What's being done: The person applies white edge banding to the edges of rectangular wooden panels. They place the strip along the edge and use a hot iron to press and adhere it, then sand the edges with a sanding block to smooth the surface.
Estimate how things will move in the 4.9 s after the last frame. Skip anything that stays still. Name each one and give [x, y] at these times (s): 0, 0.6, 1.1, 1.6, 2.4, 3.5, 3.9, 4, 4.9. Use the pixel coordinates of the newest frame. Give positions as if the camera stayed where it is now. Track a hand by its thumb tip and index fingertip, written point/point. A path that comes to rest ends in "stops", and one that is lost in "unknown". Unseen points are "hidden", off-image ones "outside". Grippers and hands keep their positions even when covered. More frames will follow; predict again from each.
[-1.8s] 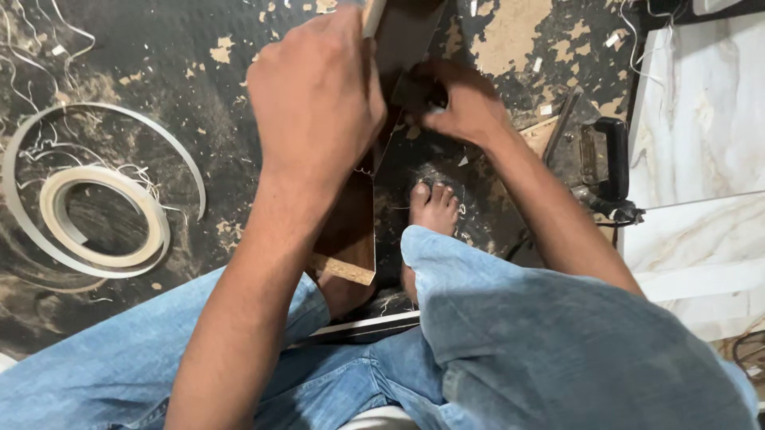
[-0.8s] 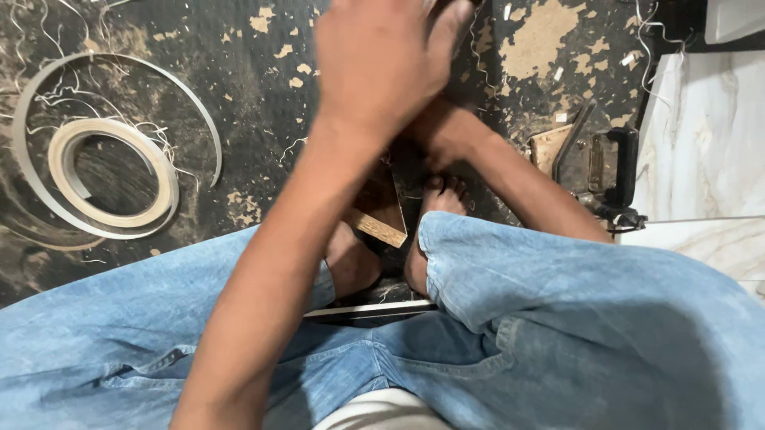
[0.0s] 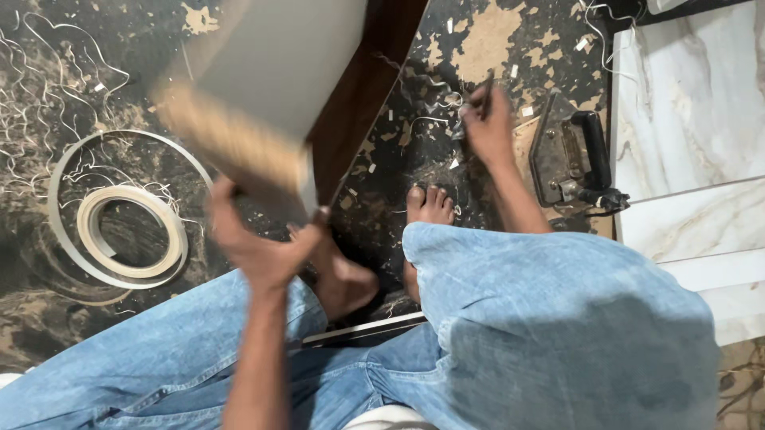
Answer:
white drawer with dark brown sides: [293, 84] [302, 82] [290, 62] [304, 76] [305, 91] [301, 89] [307, 43] [312, 51] [413, 107]
flat dark metal blade: [488, 96] hidden hidden hidden hidden [444, 148] stops
small sanding block: hidden hidden hidden hidden hidden hidden [366, 141] [345, 148] hidden
left hand: [322, 208]/[246, 166] [328, 109]/[218, 19] [331, 117]/outside [338, 111]/[248, 3] [341, 102]/[264, 27] [331, 99]/[248, 13] [331, 107]/outside [331, 110]/outside [412, 94]/[378, 22]
right hand: [455, 108]/[470, 96] [346, 147]/[344, 134] [350, 106]/[345, 103] [406, 41]/[413, 6] [372, 109]/[349, 83] [322, 160]/[310, 133] [380, 167]/[372, 144] [355, 176]/[346, 155] [469, 129]/[486, 82]

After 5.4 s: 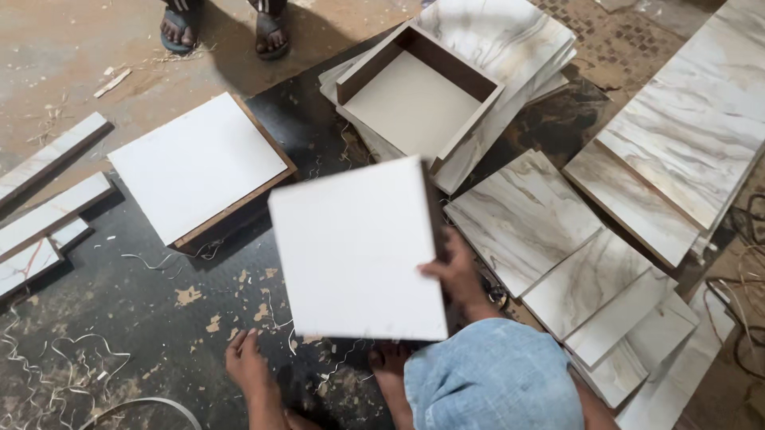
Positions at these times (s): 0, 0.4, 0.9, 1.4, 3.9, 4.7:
white drawer with dark brown sides: [359, 251] [435, 131] [420, 106] hidden [377, 142] hidden
white drawer with raw chipboard edges: [200, 170] [200, 170] [200, 170] [200, 170] [179, 219] [311, 272]
left hand: [254, 326]/[246, 326] [294, 319]/[286, 315] [306, 316]/[300, 311] [326, 333]/[317, 322] outside/[16, 271] outside/[162, 419]
right hand: [425, 264]/[438, 228] [489, 154]/[480, 152] [422, 146]/[440, 117] [368, 334]/[358, 307] unknown

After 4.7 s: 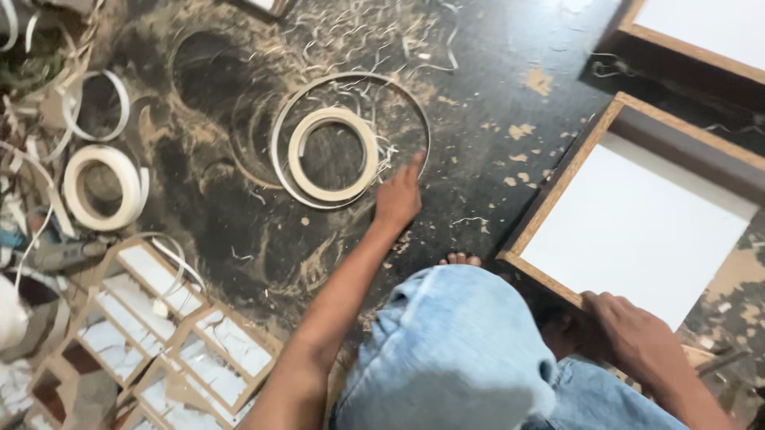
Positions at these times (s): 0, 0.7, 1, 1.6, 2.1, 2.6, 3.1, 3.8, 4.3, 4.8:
white drawer with raw chipboard edges: [639, 221] [614, 204] stops
roll of white edge banding: [332, 154] [330, 158] [344, 165] [345, 167] [349, 169] [360, 170] [359, 173] [358, 172] stops
clothes iron with black handle: [734, 427] [734, 427] [734, 427] [734, 427] [734, 427] [734, 427] [734, 427] [734, 427] [734, 427] [728, 411]
left hand: [416, 187]/[417, 150] [498, 217]/[494, 195] [525, 277]/[538, 252] [554, 272]/[559, 257] [560, 268]/[575, 254] [630, 304]/[648, 298] [629, 300]/[648, 299] [625, 297]/[646, 294] [630, 303]/[648, 298] [632, 300]/[650, 299]
right hand: [600, 329]/[588, 292] [508, 259]/[494, 264] [542, 265]/[521, 260] [646, 318]/[656, 305] [658, 310]/[666, 297] [661, 313]/[684, 296] [656, 313]/[664, 310] [661, 315]/[665, 310] [763, 390]/outside [764, 390]/[749, 413]

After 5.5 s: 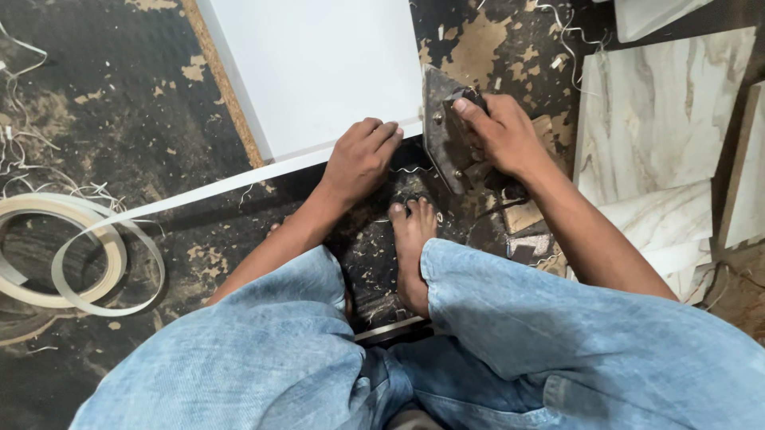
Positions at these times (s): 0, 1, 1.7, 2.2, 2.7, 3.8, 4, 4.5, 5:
roll of white edge banding: [54, 251] [52, 258] [53, 258] [34, 259] [7, 264] outside [2, 268] [5, 266] [11, 266]
clothes iron with black handle: [457, 129] [451, 125] [423, 130] [369, 143] [304, 157] [277, 165] [275, 165] [270, 167] [269, 170]
left hand: [390, 150]/[401, 130] [390, 147]/[399, 128] [363, 155]/[370, 137] [306, 168]/[310, 153] [263, 179]/[260, 167] [245, 181]/[233, 169] [270, 170]/[256, 162] [273, 166]/[267, 158] [272, 167]/[270, 161]
right hand: [460, 102]/[476, 135] [453, 93]/[469, 129] [416, 102]/[438, 133] [348, 119]/[374, 148] [283, 139]/[309, 167] [261, 141]/[288, 166] [259, 142]/[287, 166] [257, 144]/[284, 170] [252, 147]/[281, 172]

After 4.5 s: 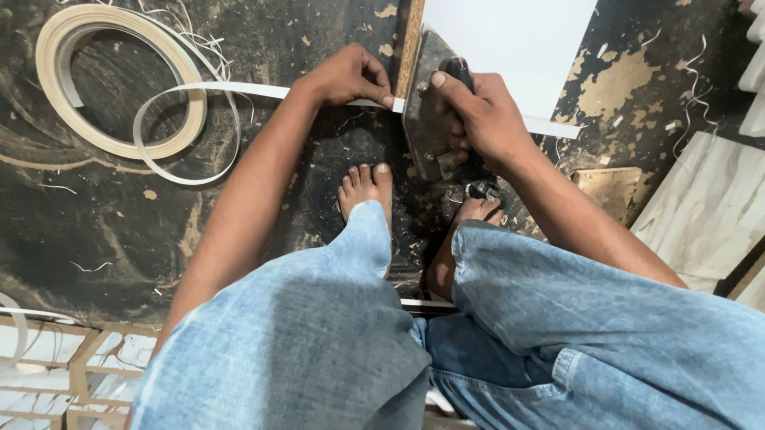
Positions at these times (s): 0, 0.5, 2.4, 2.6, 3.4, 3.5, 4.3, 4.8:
roll of white edge banding: [121, 81] [127, 84] [139, 82] stops
clothes iron with black handle: [438, 105] [432, 107] [418, 87] [431, 104] [455, 109] [479, 121] [525, 127] [525, 126]
left hand: [395, 106]/[390, 96] [394, 106]/[392, 99] [378, 109]/[392, 81] [364, 132]/[392, 93] [383, 123]/[387, 80] [397, 125]/[400, 80] [404, 114]/[408, 102] [407, 113]/[406, 98]
right hand: [438, 77]/[444, 114] [429, 78]/[437, 114] [395, 89]/[384, 74] [415, 74]/[422, 97] [442, 77]/[448, 114] [471, 79]/[471, 112] [520, 88]/[516, 122] [521, 88]/[519, 124]

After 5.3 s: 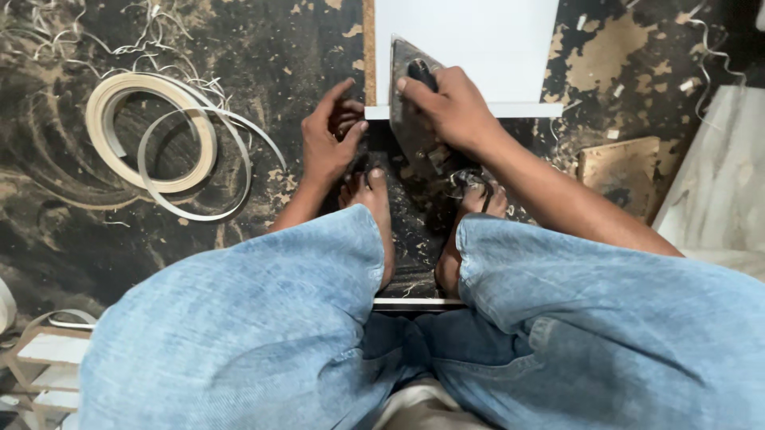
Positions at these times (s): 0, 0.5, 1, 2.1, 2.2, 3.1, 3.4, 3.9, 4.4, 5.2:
white drawer with raw chipboard edges: [464, 45] [464, 45] [464, 45] [464, 45] [464, 45] [464, 45] [464, 45] [467, 32] [488, 23] [519, 18]
roll of white edge banding: [152, 133] [152, 133] [152, 133] [152, 133] [152, 133] [152, 133] [152, 133] [152, 133] [152, 133] [170, 130]
clothes iron with black handle: [421, 107] [400, 102] [441, 110] [551, 113] [563, 117] [637, 177] stops
left hand: [358, 122]/[348, 81] [356, 124]/[344, 78] [358, 102]/[349, 91] [429, 124]/[434, 86] [428, 125]/[433, 87] [389, 73]/[381, 21] [387, 64]/[380, 14] [453, 78]/[450, 18] [278, 100]/[272, 108] [313, 162]/[326, 130]
right hand: [402, 85]/[417, 115] [376, 82]/[397, 112] [429, 82]/[447, 111] [567, 76]/[571, 111] [588, 80]/[589, 111] [405, 108]/[409, 54] [489, 132]/[516, 64] [470, 123]/[457, 92] [421, 143]/[427, 108] [440, 162]/[445, 116]

